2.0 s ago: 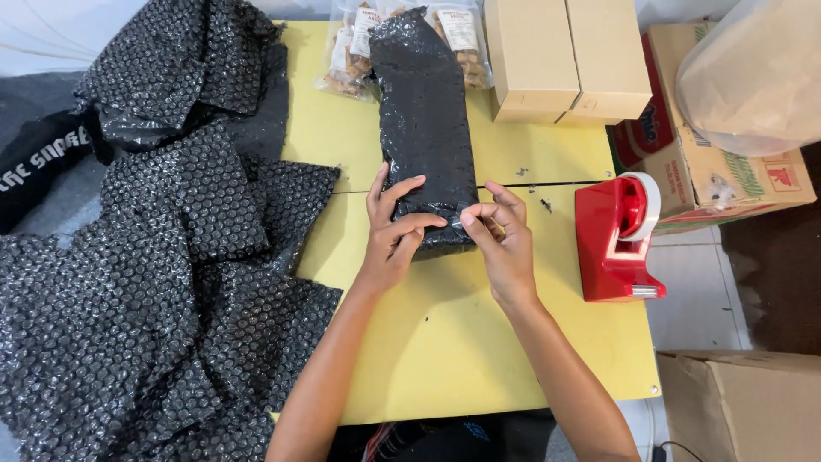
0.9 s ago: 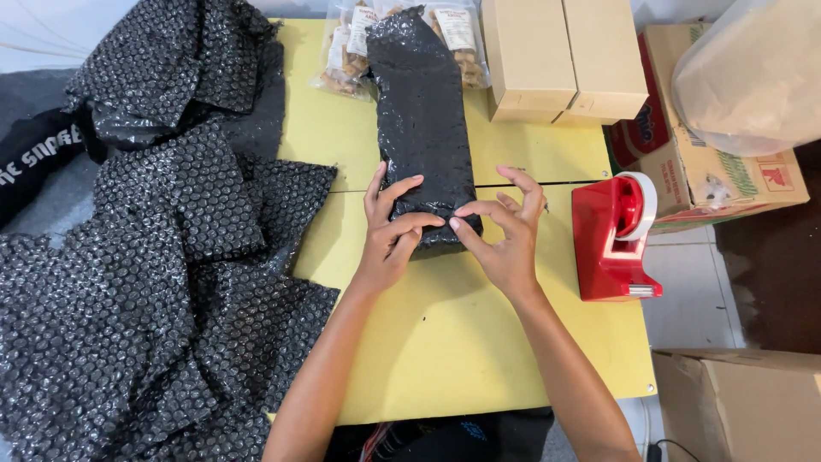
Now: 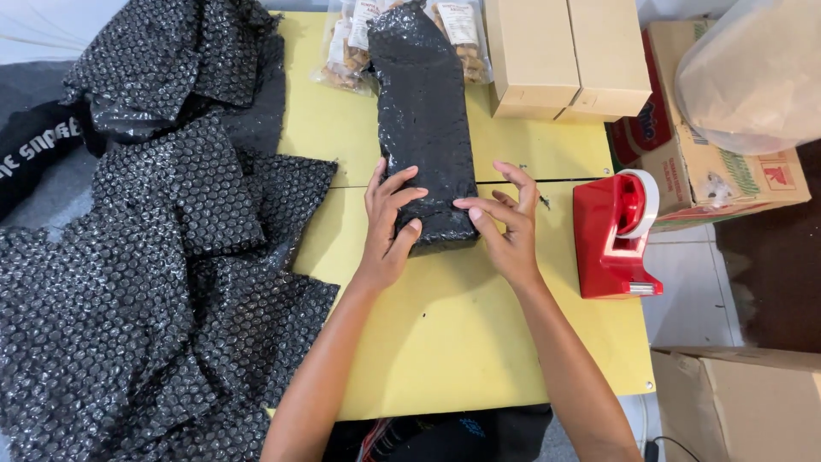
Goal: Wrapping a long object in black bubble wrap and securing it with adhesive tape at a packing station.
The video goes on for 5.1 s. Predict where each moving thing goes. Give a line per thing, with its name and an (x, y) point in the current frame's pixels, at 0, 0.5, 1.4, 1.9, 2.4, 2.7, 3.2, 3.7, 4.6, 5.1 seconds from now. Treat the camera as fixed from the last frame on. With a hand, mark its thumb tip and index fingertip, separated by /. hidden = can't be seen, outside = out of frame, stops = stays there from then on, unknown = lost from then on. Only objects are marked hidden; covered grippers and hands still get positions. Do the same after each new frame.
long package in black bubble wrap: (425, 139) (425, 139) (439, 145) (440, 146) (440, 146) (440, 146) (440, 146) (440, 146) (434, 145) (427, 138)
piece of clear tape: hidden hidden hidden hidden hidden (649, 274) (644, 296) (639, 299) (524, 248) (469, 203)
left hand: (417, 217)/(426, 193) (409, 216)/(423, 185) (415, 218)/(395, 186) (531, 271)/(537, 263) (622, 313)/(625, 273) (619, 303)/(618, 275) (613, 299)/(617, 272) (612, 301)/(619, 270) (438, 236)/(418, 231) (428, 227)/(421, 215)
right hand: (471, 210)/(460, 201) (457, 216)/(463, 202) (485, 204)/(477, 199) (589, 279)/(592, 279) (654, 279)/(653, 274) (650, 281)/(645, 284) (645, 301)/(644, 309) (643, 305)/(647, 305) (524, 254)/(534, 243) (472, 203)/(478, 202)

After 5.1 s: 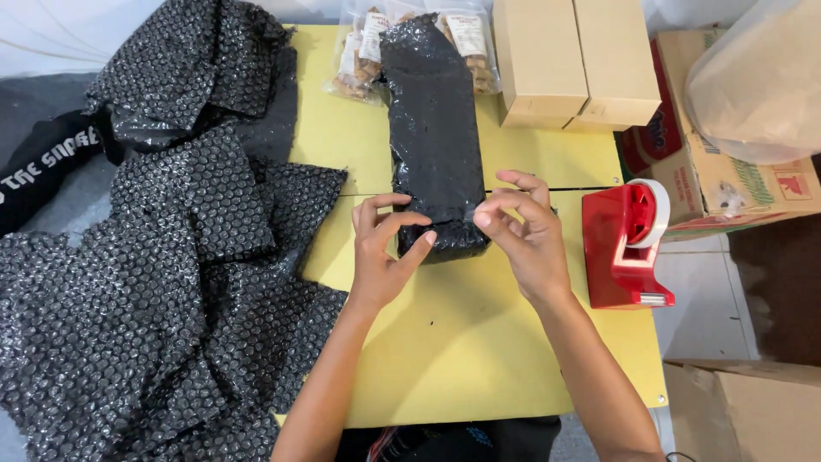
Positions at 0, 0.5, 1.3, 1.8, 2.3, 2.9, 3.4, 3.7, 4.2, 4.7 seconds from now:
piece of clear tape: (476, 210) (451, 214) (430, 221) (424, 221) (420, 224) (421, 225) (422, 220) hidden hidden hidden
left hand: (435, 233)/(428, 222) (428, 231)/(413, 227) (420, 229)/(410, 239) (408, 231)/(402, 232) (405, 231)/(403, 230) (409, 230)/(407, 231) (411, 232)/(419, 223) (412, 232)/(424, 224) (414, 226)/(424, 222) (409, 232)/(382, 189)
right hand: (479, 210)/(485, 209) (455, 216)/(457, 213) (437, 222)/(437, 223) (431, 224)/(432, 222) (426, 229)/(426, 224) (423, 233)/(426, 218) (421, 223)/(445, 191) (461, 201)/(463, 182) (472, 207)/(468, 197) (480, 201)/(494, 159)

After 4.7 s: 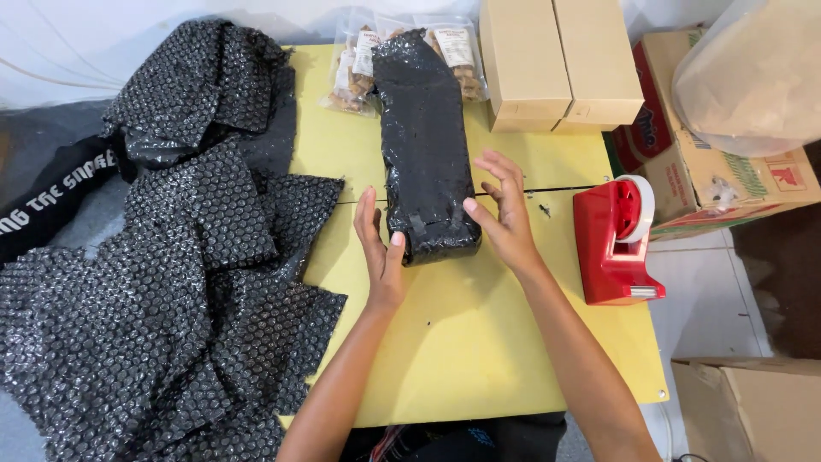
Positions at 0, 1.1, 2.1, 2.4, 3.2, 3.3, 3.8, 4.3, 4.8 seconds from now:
left hand: (398, 231)/(371, 192) (412, 228)/(386, 193) stops
right hand: (466, 199)/(477, 160) (460, 214)/(474, 164) (458, 215)/(471, 166) (457, 216)/(471, 166) (458, 221)/(471, 172) (459, 221)/(472, 172) (461, 219)/(480, 173) (460, 218)/(472, 176) (461, 214)/(472, 171)

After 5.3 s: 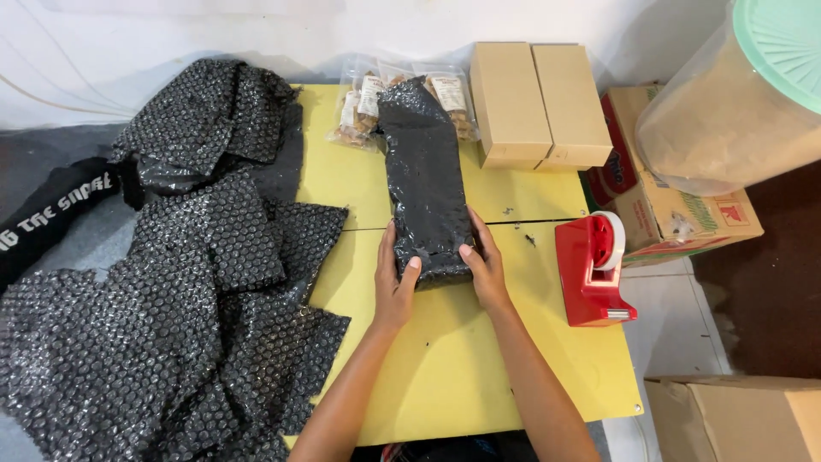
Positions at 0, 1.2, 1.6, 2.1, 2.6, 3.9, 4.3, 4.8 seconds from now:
long package in black bubble wrap: (425, 184) (432, 217) (426, 232) (427, 243) (445, 239) (443, 236) (441, 222) (441, 220)
left hand: (417, 257)/(391, 222) (415, 245)/(405, 180) (450, 230)/(448, 175) (464, 267)/(467, 219) (417, 271)/(459, 245) (426, 288)/(452, 269) (450, 321)/(455, 296) (464, 322)/(470, 302)
right hand: (460, 245)/(468, 206) (424, 280)/(415, 252) (414, 310)/(417, 289) (478, 222)/(475, 201) (482, 255)/(496, 250) (446, 296)/(469, 229) (446, 271)/(467, 234) (450, 277)/(483, 228)

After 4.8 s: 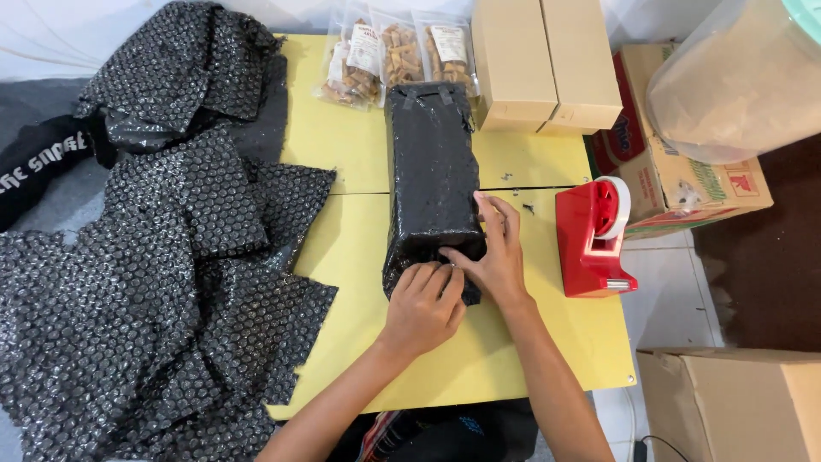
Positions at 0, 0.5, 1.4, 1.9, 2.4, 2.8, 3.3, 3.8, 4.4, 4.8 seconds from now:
left hand: (456, 292)/(462, 271) (487, 284)/(453, 266) (404, 258)/(393, 270) (385, 255)/(397, 239) (416, 254)/(423, 254) (419, 243)/(424, 252) (397, 252)/(422, 243) (395, 254)/(416, 243) (399, 250)/(415, 243) (385, 249)/(410, 234)
right hand: (442, 245)/(479, 192) (468, 250)/(472, 256) (458, 267)/(474, 263) (482, 248)/(485, 259) (474, 255)/(477, 251) (467, 245)/(477, 245) (468, 257)/(457, 247) (466, 249)/(457, 244) (452, 242)/(451, 245) (448, 259)/(434, 242)

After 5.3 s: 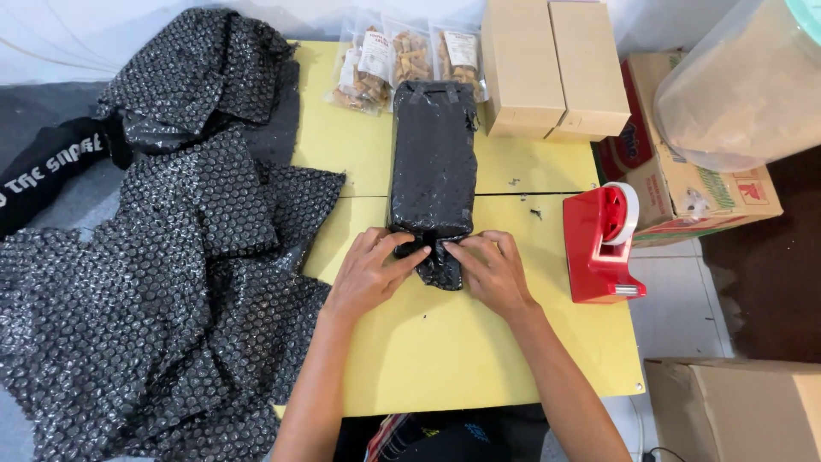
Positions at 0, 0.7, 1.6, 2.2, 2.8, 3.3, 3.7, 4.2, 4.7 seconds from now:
long package in black bubble wrap: (434, 177) (437, 182) (445, 186) (447, 186) (449, 188) (446, 187) stops
left hand: (412, 265)/(427, 254) (413, 264)/(430, 250) (423, 271)/(444, 264) (426, 280)/(446, 264) (407, 277)/(433, 258) (404, 277)/(420, 265) (400, 260)/(416, 256) (403, 256)/(418, 258) (421, 259)/(422, 260)
right hand: (466, 253)/(445, 247) (465, 255)/(446, 251) (473, 266)/(454, 261) (472, 265)/(456, 261) (470, 276)/(443, 253) (459, 279)/(439, 256) (418, 280)/(429, 250) (441, 278)/(431, 245) (441, 240)/(466, 244)

